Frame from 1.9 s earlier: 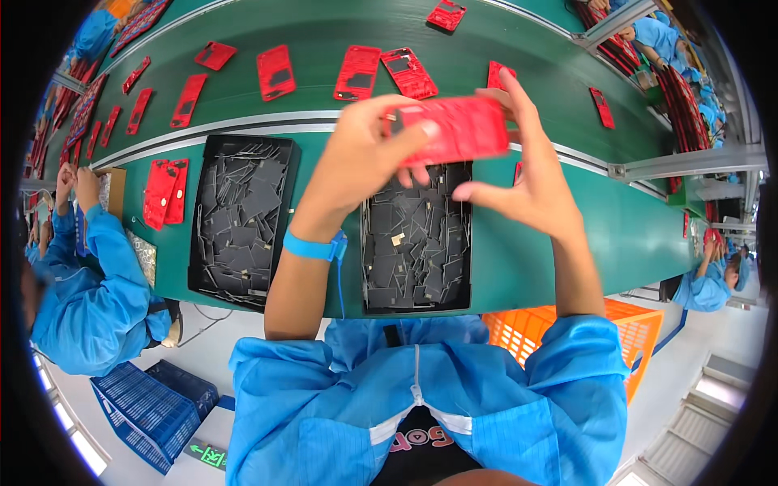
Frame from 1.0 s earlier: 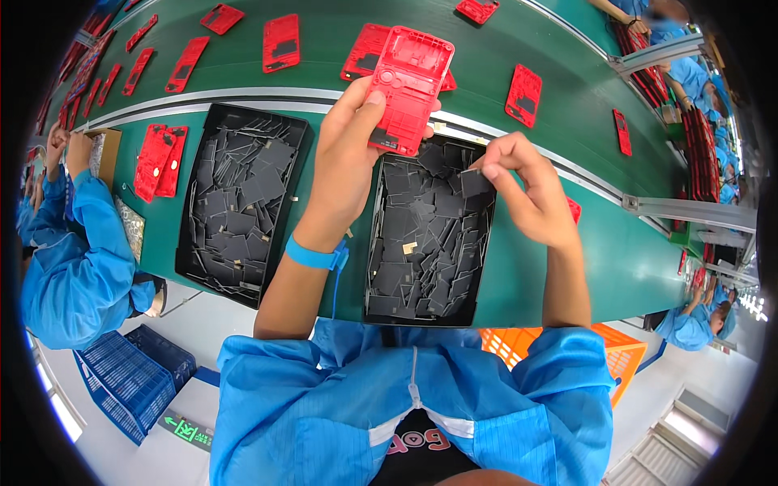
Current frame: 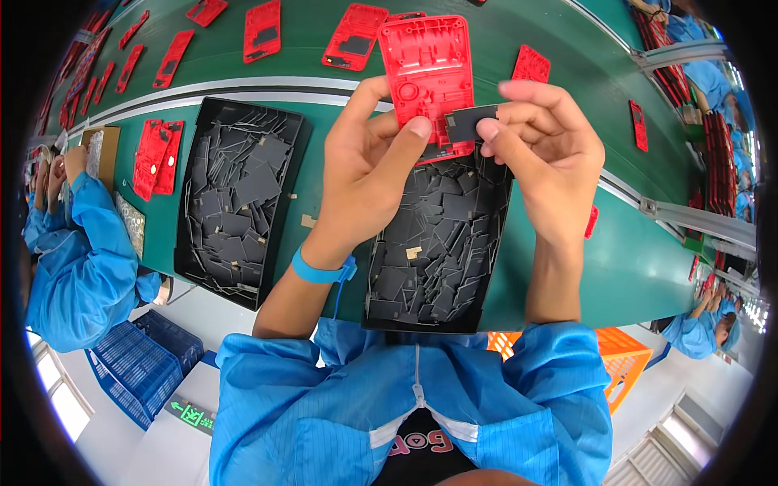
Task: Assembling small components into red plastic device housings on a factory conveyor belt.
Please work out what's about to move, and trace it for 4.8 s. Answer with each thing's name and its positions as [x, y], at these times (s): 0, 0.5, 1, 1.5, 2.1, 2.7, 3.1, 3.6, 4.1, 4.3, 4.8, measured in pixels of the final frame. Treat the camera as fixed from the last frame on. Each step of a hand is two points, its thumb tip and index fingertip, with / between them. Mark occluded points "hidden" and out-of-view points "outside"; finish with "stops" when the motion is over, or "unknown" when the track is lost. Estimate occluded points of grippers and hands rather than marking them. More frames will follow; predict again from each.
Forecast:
red plastic housing: [429, 87] [428, 91] [428, 95] [404, 100] [423, 118] [427, 127] [426, 121] [516, 79] stops
small black rectangular plate: [472, 123] [463, 119] [458, 125] [435, 125] [448, 152] [454, 166] [456, 156] [491, 117] [517, 90] stops
left hand: [427, 120]/[423, 87] [431, 125]/[424, 85] [433, 130]/[432, 84] [430, 130]/[427, 96] [446, 155]/[448, 100] [447, 169]/[452, 115] [451, 166]/[452, 106] [467, 172]/[455, 116] [495, 236]/[522, 195] [487, 219]/[518, 195] [442, 197]/[456, 130]
right hand: [491, 126]/[494, 97] [492, 122]/[492, 108] [484, 129]/[482, 116] [461, 133]/[472, 120] [466, 153]/[468, 154] [464, 167]/[481, 186] [471, 151]/[485, 171] [528, 101]/[532, 73] [428, 223]/[423, 218] [431, 227]/[428, 219] [512, 174]/[403, 149]

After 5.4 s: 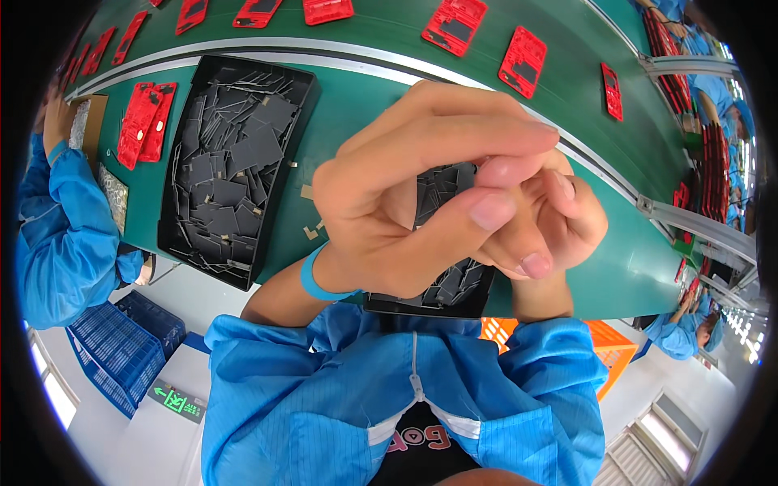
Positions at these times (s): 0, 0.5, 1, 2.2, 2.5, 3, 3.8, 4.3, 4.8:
red plastic housing: [590, 202] [590, 202] [590, 202] [590, 202] [590, 202] [605, 161] [580, 10] outside [628, 17]
left hand: [496, 224]/[525, 134] [495, 243]/[527, 169] [446, 210]/[504, 171] unknown
right hand: [570, 175]/[466, 168] [565, 185]/[468, 178] [536, 203]/[461, 179] [635, 301]/[670, 304] [587, 201]/[603, 168] [576, 185]/[615, 134] [503, 182]/[503, 174] [635, 65]/[644, 47] [642, 68]/[653, 39]

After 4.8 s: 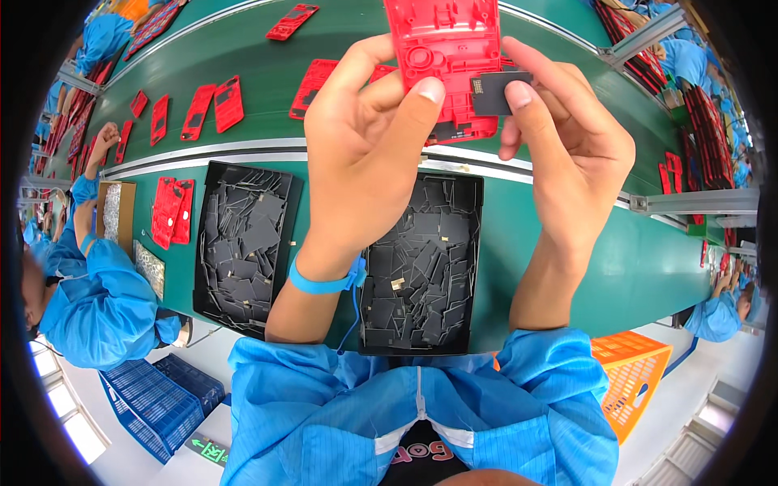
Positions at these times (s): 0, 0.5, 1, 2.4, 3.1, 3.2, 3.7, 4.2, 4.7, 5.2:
red plastic housing: [447, 63] [448, 62] [426, 51] [550, 107] [534, 105] stops
red plastic housing: [664, 177] [664, 177] [664, 177] [664, 177] [625, 121] [619, 114] [424, 103] [376, 75] [424, 64] [452, 70]
small black rectangular plate: [500, 94] [482, 89] [464, 82] [551, 115] [539, 116] stops
small black rectangular plate: hidden hidden hidden hidden hidden hidden hidden [456, 241] [524, 139] [486, 89]
left hand: [434, 82]/[425, 42] [441, 85]/[429, 44] [450, 94]/[426, 45] [457, 94]/[435, 55] [453, 90]/[458, 88] [469, 93]/[479, 115] [398, 60]/[432, 51] [381, 63]/[424, 30] [422, 74]/[432, 36] [450, 94]/[445, 46]
right hand: [513, 89]/[515, 51] [509, 91]/[509, 71] [481, 97]/[490, 74] [563, 103]/[558, 116] [624, 127]/[632, 137] [608, 117]/[614, 113] [478, 223]/[468, 197] [480, 249]/[475, 236] [538, 140]/[538, 116] [518, 91]/[522, 72]

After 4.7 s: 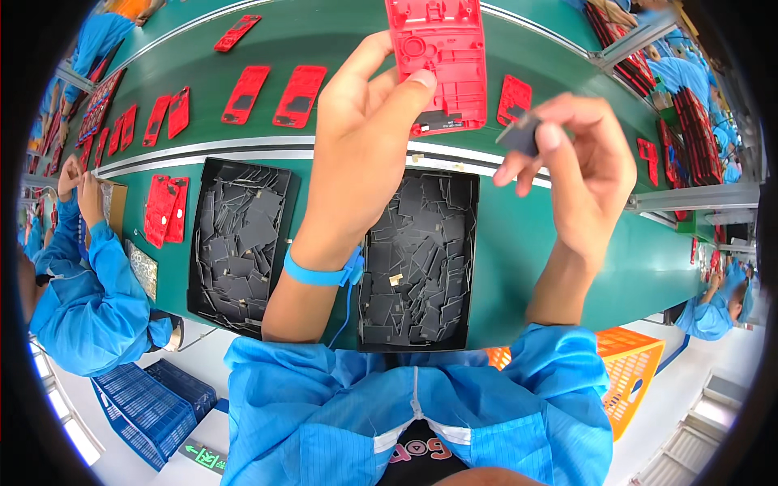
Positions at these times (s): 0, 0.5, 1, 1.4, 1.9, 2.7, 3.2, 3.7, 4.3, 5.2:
red plastic housing: [439, 61] [461, 67] [449, 68] [405, 58] [467, 87] [525, 105] [506, 106] [505, 90] [462, 151] [511, 97]
small black rectangular plate: [520, 135] [485, 89] [472, 96] [439, 83] [495, 118] [527, 113] [509, 114] [514, 94] [498, 142] [517, 104]
left hand: [428, 72]/[436, 38] [454, 91]/[448, 47] [446, 89]/[441, 47] [439, 91]/[428, 51] [485, 135]/[493, 85] [419, 62]/[416, 40] [402, 55]/[417, 42] [435, 77]/[445, 68] [485, 147]/[479, 109] [430, 77]/[419, 42]
right hand: [534, 135]/[534, 114] [515, 90]/[518, 73] [500, 99]/[502, 88] [466, 105]/[478, 77] [504, 121]/[493, 109] [532, 104]/[529, 120] [536, 118]/[536, 113] [504, 105]/[518, 99] [521, 150]/[518, 110] [527, 100]/[526, 101]

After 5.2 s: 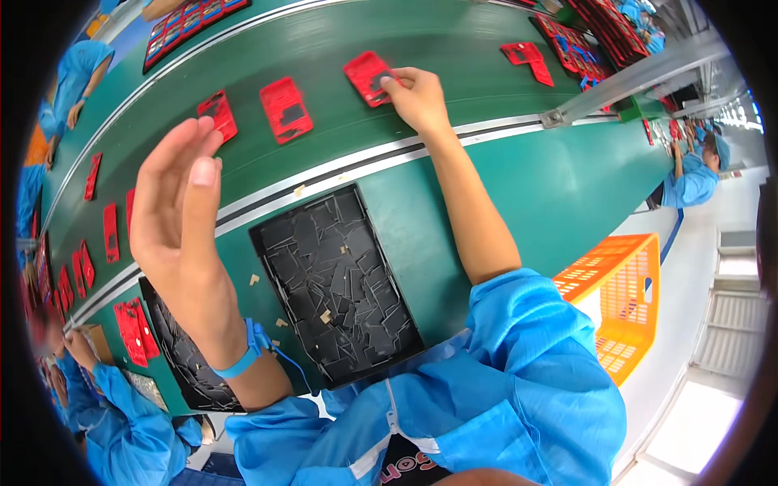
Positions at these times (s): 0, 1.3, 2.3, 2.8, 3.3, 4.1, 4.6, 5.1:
red plastic housing: [539, 67] [256, 167] [165, 203] [206, 180] [138, 195] [107, 221] [119, 203] [105, 217]
small black rectangular plate: hidden hidden [207, 294] [127, 325] [99, 284] [99, 296] [76, 305] hidden
left hand: [200, 163]/[189, 127] [229, 155]/[219, 124] [153, 177]/[150, 144] [194, 186]/[217, 135] [171, 180]/[186, 129] [163, 172]/[168, 136] [186, 173]/[174, 140] [190, 175]/[171, 143]
right hand: [383, 74]/[386, 74] [318, 221]/[304, 133] [325, 189]/[315, 180] [295, 202]/[260, 145] [287, 147]/[258, 141] [279, 127]/[272, 99] [265, 122]/[268, 93] [260, 128]/[256, 106]

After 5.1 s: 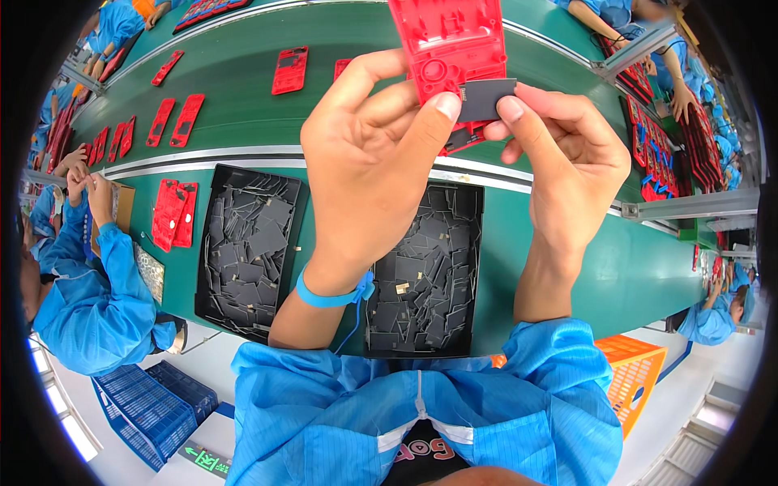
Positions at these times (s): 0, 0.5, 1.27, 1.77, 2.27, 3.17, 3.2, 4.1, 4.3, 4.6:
red plastic housing: [453, 67] [429, 68] [447, 120] [423, 120] [492, 76] [462, 104] [462, 104] [462, 104] [462, 104] hidden
red plastic housing: hidden hidden hidden hidden hidden hidden hidden [508, 145] [462, 74] [485, 91]
small black rectangular plate: [487, 100] [479, 95] [528, 151] [578, 155] [548, 94] [553, 125] [553, 125] hidden hidden hidden
left hand: [449, 99]/[430, 61] [454, 109]/[437, 69] [482, 153]/[477, 92] [479, 155]/[475, 99] [453, 112]/[440, 70] [440, 102]/[453, 93] [439, 103]/[453, 94] [485, 128]/[463, 104] [445, 97]/[425, 72] [467, 120]/[439, 70]
right hand: [509, 109]/[516, 92] [485, 122]/[496, 101] [491, 144]/[513, 165] [487, 151]/[513, 166] [519, 85]/[513, 97] [623, 190]/[622, 184] [622, 193]/[620, 185] [542, 193]/[543, 165] [494, 215]/[504, 198] [472, 220]/[478, 212]

